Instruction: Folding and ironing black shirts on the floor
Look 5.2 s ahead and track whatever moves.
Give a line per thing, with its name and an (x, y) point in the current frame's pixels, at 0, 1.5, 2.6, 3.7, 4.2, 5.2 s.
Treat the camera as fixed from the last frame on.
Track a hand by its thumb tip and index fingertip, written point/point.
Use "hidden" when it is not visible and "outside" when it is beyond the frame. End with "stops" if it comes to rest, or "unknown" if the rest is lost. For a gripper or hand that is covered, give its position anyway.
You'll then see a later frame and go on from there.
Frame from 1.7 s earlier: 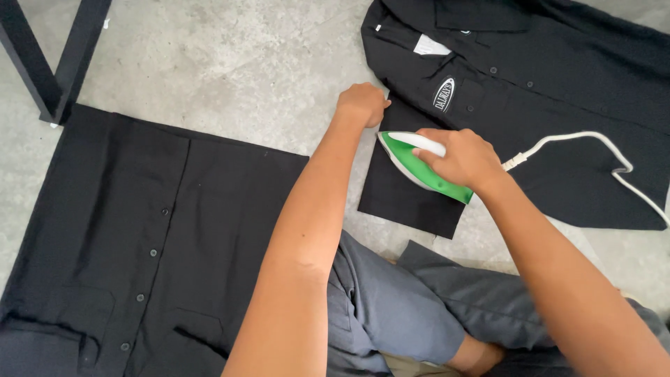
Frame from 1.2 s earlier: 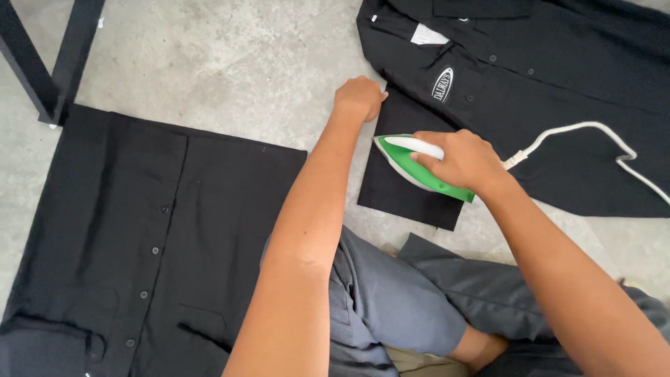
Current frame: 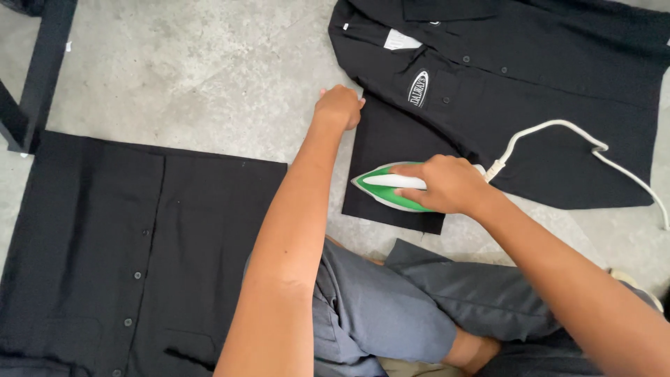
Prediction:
green and white clothes iron: (410, 186) (436, 164) (435, 183) (410, 180) (412, 179) (442, 190)
left hand: (361, 104)/(348, 108) (353, 117)/(358, 105) (355, 134)/(358, 103) (342, 120)/(359, 105) (346, 116)/(360, 105) (350, 114)/(360, 105)
right hand: (404, 192)/(392, 175) (433, 146)/(436, 130) (427, 168)/(426, 153) (399, 178)/(393, 158) (399, 174)/(397, 157) (433, 185)/(429, 168)

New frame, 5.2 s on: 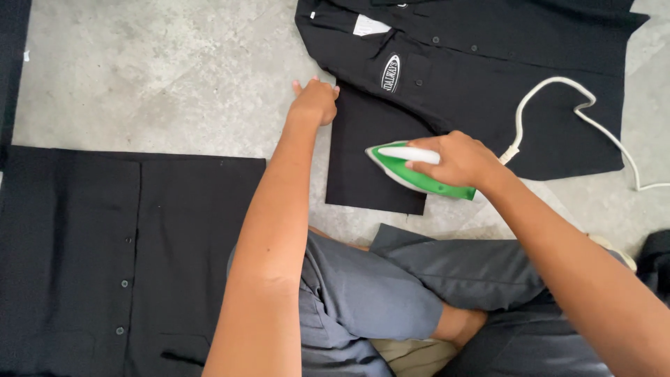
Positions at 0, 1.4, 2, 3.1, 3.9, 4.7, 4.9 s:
green and white clothes iron: (422, 169) (366, 188) (402, 200) (371, 194) (362, 162) (372, 170) (369, 160)
left hand: (327, 102)/(336, 93) (326, 111)/(331, 99) (329, 129)/(329, 97) (326, 125)/(326, 93) (291, 115)/(321, 97) (326, 125)/(303, 74) (327, 126)/(304, 75)
right hand: (412, 165)/(407, 148) (353, 191)/(353, 170) (392, 203)/(391, 181) (363, 195)/(354, 181) (353, 149)/(350, 133) (365, 177)/(355, 165) (358, 154)/(353, 139)

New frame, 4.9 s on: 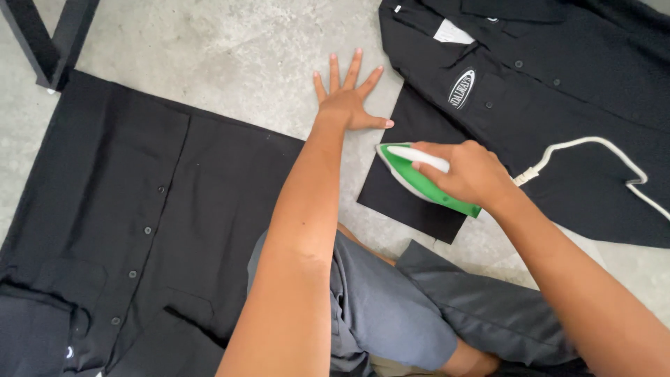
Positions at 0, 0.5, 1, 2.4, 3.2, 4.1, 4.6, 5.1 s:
green and white clothes iron: (430, 176) (429, 177) (448, 194) (450, 182) (435, 194) (422, 219) (415, 218) (407, 208)
right hand: (422, 167)/(418, 150) (422, 168)/(419, 151) (443, 181)/(444, 165) (441, 173)/(437, 155) (426, 191)/(421, 172) (413, 222)/(408, 204) (405, 219)/(401, 201) (392, 207)/(388, 188)

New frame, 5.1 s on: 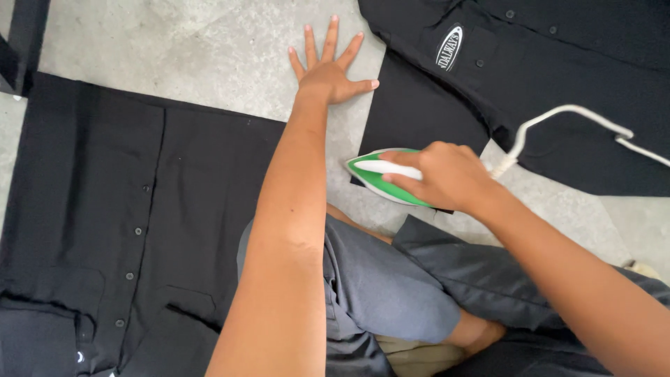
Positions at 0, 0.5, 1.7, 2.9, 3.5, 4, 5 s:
green and white clothes iron: (407, 177) (430, 187) (433, 186) (403, 178) (421, 188) (386, 167) (460, 128)
right hand: (392, 177)/(386, 157) (419, 190)/(418, 168) (424, 190)/(420, 170) (386, 179)/(386, 162) (409, 189)/(408, 168) (369, 168)/(369, 149) (456, 103)/(463, 90)

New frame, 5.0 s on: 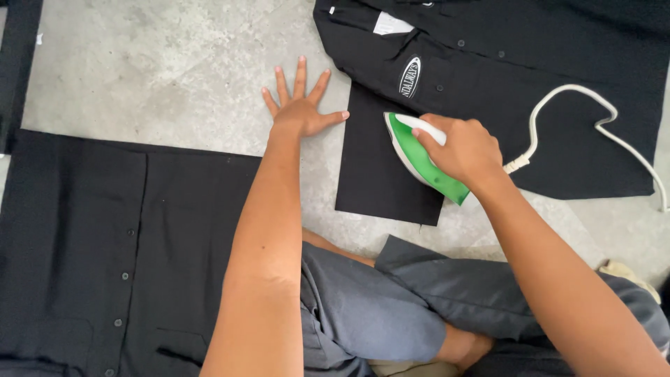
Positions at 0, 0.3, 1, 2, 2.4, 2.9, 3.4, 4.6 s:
green and white clothes iron: (428, 155) (417, 144) (410, 142) (396, 173) (407, 182) (439, 168) (413, 140) (396, 185)
right hand: (421, 133)/(427, 121) (407, 120)/(415, 109) (401, 118)/(408, 106) (385, 165)/(379, 149) (395, 179)/(392, 162) (427, 154)/(432, 140) (404, 115)/(410, 104) (385, 192)/(381, 175)

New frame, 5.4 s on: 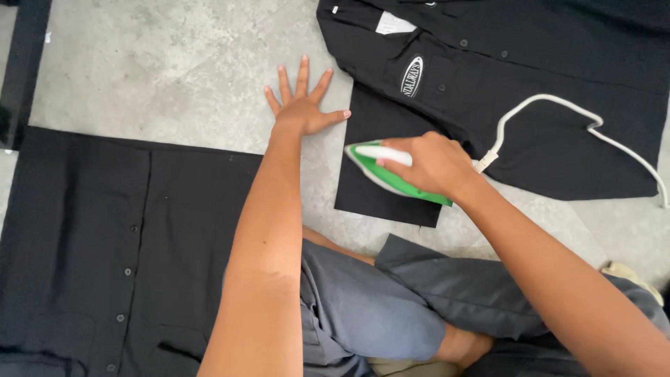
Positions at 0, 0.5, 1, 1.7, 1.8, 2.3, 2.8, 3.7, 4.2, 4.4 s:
green and white clothes iron: (401, 171) (435, 173) (413, 159) (393, 132) (393, 140) (410, 175) (506, 162) outside outside outside
left hand: (347, 115)/(326, 73) (347, 116)/(327, 73) (346, 115)/(325, 73) (323, 101)/(326, 73) (323, 100)/(325, 72) (324, 100)/(327, 72) (335, 94)/(331, 79) outside outside outside
right hand: (385, 163)/(387, 148) (426, 155)/(434, 144) (397, 151)/(398, 135) (379, 104)/(390, 98) (376, 120)/(383, 112) (401, 182)/(405, 167) (538, 149)/(522, 153) outside outside outside

